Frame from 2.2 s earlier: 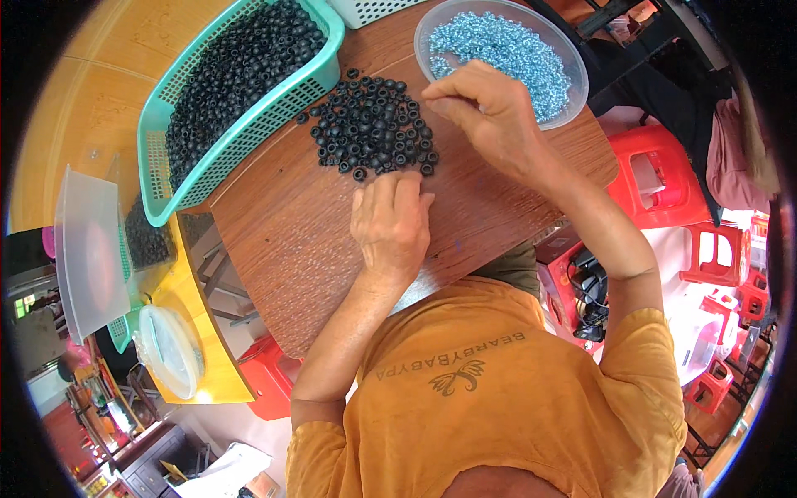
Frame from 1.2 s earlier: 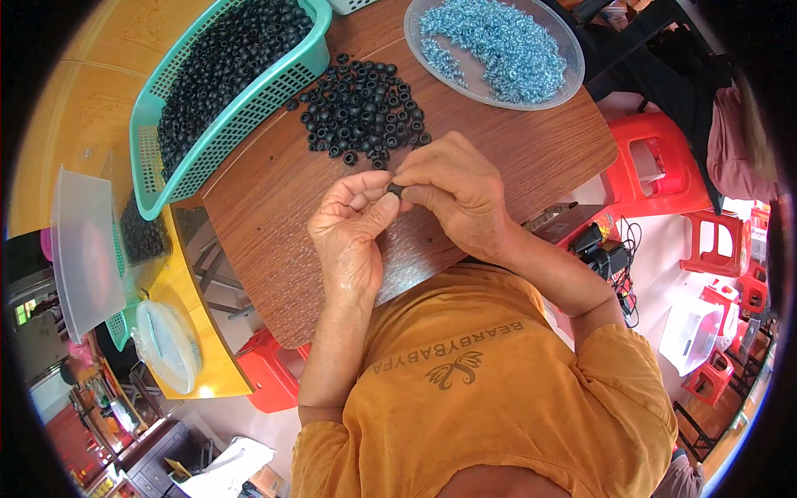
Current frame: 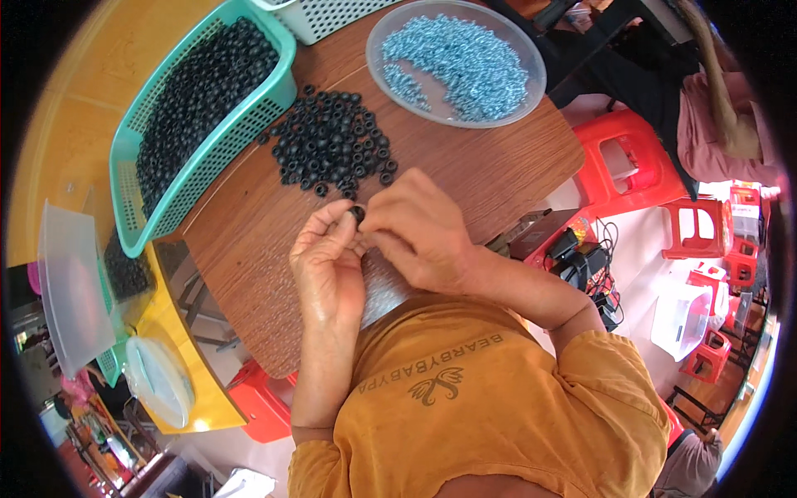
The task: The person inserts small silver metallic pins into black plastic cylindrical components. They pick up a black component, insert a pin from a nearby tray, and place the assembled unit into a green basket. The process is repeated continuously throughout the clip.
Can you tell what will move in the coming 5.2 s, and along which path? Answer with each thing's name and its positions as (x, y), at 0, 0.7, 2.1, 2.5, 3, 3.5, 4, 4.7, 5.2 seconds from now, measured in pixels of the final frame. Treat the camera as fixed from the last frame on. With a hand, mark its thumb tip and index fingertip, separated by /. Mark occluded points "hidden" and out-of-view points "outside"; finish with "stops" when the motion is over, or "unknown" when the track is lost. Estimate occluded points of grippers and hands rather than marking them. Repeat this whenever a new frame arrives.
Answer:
tangled silver springs: hidden hidden (408, 117) (402, 146) (395, 185) stops
left hand: (344, 217)/(341, 203) (348, 218)/(349, 203) (355, 213)/(357, 202) (351, 215)/(352, 207) stops
right hand: (378, 229)/(376, 227) (468, 99)/(444, 81) (421, 110)/(417, 106) (422, 159)/(413, 145) (435, 174)/(433, 162) (414, 192)/(407, 178) (461, 92)/(444, 86) (454, 83)/(448, 84) (444, 87)/(431, 79)

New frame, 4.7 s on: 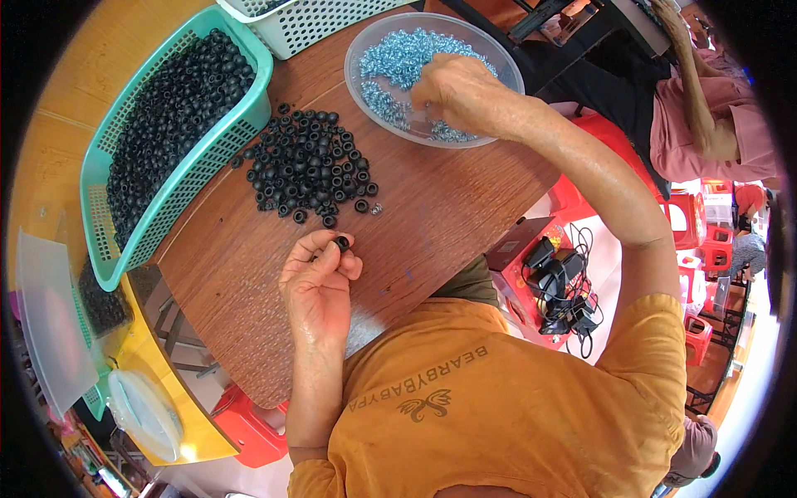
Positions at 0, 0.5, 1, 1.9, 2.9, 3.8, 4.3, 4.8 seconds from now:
black plastic cylindrical shell: (341, 243) (341, 243) (343, 242) (353, 245) (357, 243) (362, 244) (360, 241) (347, 211)
left hand: (329, 246)/(328, 236) (330, 244)/(328, 236) (331, 245)/(328, 235) (343, 252)/(332, 240) (348, 250)/(337, 243) (355, 249)/(345, 242) (356, 248)/(349, 238) (331, 221)/(332, 204)
right hand: (431, 101)/(424, 102) (419, 103)/(406, 96) (413, 105)/(413, 97) (371, 249)/(365, 247) (377, 242)/(372, 232) (381, 249)/(384, 239) (373, 238)/(380, 229) (373, 208)/(373, 197)

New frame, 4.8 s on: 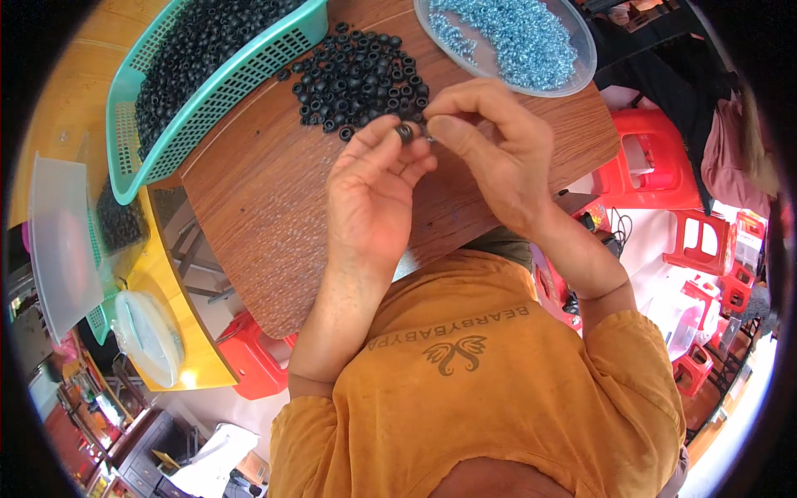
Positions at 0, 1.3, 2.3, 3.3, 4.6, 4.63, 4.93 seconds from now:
black plastic cylindrical shell: (403, 132) (405, 148) (420, 158) (425, 160) (421, 158) (422, 157) (424, 163)
small black plastic plunger: hidden (425, 146) (433, 156) (446, 142) hidden hidden hidden
left hand: (384, 139)/(388, 122) (392, 158)/(381, 135) (409, 169)/(405, 144) (415, 169)/(410, 151) (406, 164)/(401, 150) (408, 163)/(400, 150) (400, 170)/(402, 152)
right hand: (435, 131)/(437, 120) (427, 161)/(431, 140) (445, 157)/(440, 143) (457, 147)/(453, 128) (438, 174)/(437, 145) stops

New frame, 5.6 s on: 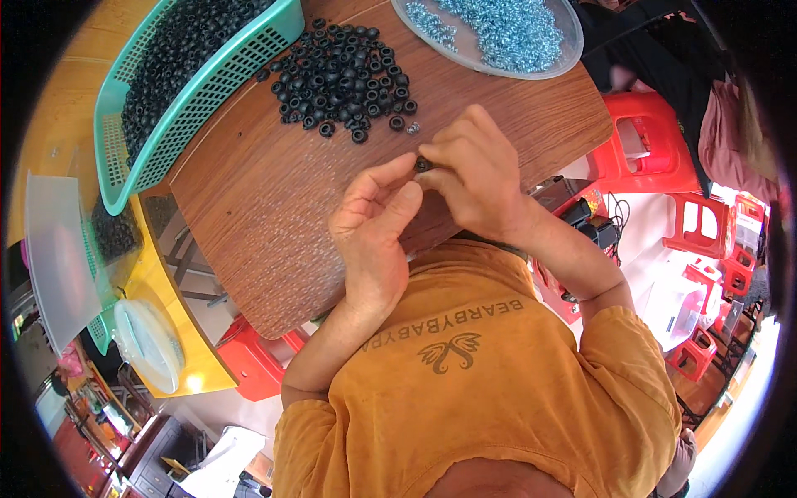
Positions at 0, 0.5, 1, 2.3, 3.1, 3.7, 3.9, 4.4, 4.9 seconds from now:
black plastic cylindrical shell: (422, 164) outside hidden hidden hidden hidden hidden hidden hidden
tangled silver springs: (413, 128) (413, 128) (413, 128) (415, 168) (390, 160) (391, 157) (395, 159) (389, 155) (374, 153)
left hand: (412, 185)/(408, 168) (533, 414)/(543, 406) (481, 420)/(487, 422) (407, 177)/(407, 161) (387, 162)/(378, 149) (387, 160)/(370, 141) (390, 166)/(390, 145) (379, 155)/(373, 138) (362, 145)/(353, 130)
right hand: (425, 176)/(437, 157) outside unknown

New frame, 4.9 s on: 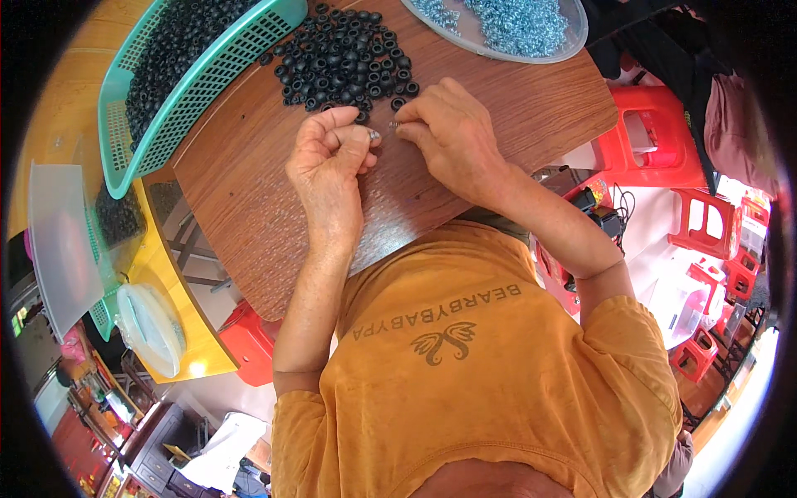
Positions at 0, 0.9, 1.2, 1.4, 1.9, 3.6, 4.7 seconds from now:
black plastic cylindrical shell: (361, 117) hidden hidden hidden hidden (360, 117) (353, 131)
tangled silver springs: (374, 134) (386, 133) (387, 137) (388, 139) (389, 134) (384, 122) (384, 122)
left hand: (362, 126)/(353, 112) (376, 132)/(359, 116) (377, 130)/(362, 115) (378, 127)/(369, 116) (381, 144)/(361, 113) (363, 131)/(344, 108) (335, 136)/(344, 121)
right hand: (406, 130)/(408, 120) (397, 142)/(404, 134) (398, 143)/(404, 138) (399, 146)/(406, 137) (401, 140)/(402, 129) (433, 121)/(433, 109) (431, 119)/(435, 108)

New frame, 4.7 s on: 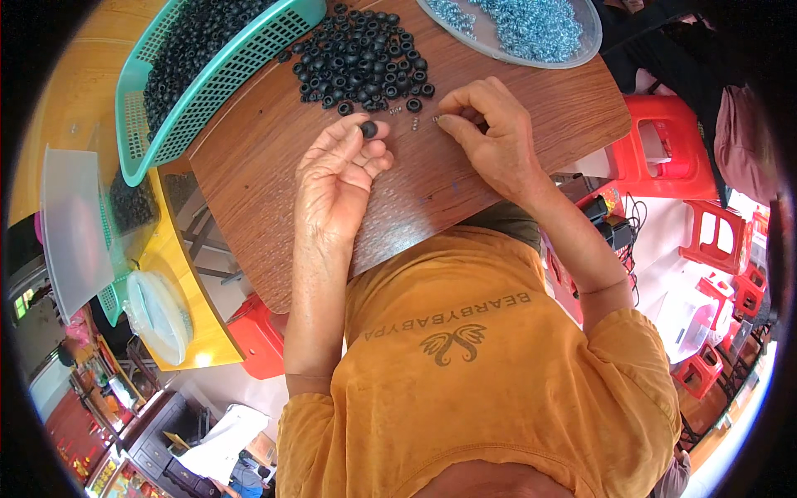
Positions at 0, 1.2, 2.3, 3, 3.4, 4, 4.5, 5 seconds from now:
black plastic cylindrical shell: (369, 129) (399, 151) (391, 137) (379, 147) (365, 159) (355, 165) (339, 164) (366, 149)
small silver spring: (436, 118) (407, 148) hidden hidden hidden hidden hidden hidden
left hand: (351, 134)/(360, 119) (398, 160)/(392, 123) (386, 145)/(378, 128) (369, 152)/(366, 137) (355, 165)/(353, 150) (345, 171)/(342, 157) (331, 170)/(326, 157) (357, 156)/(349, 140)
right hand: (446, 121)/(450, 110) (423, 151)/(422, 142) (494, 12)/(474, 4) (441, 99)/(434, 87) (419, 103)/(410, 100) (369, 136)/(375, 125) (381, 143)/(378, 132) (390, 146)/(380, 132)

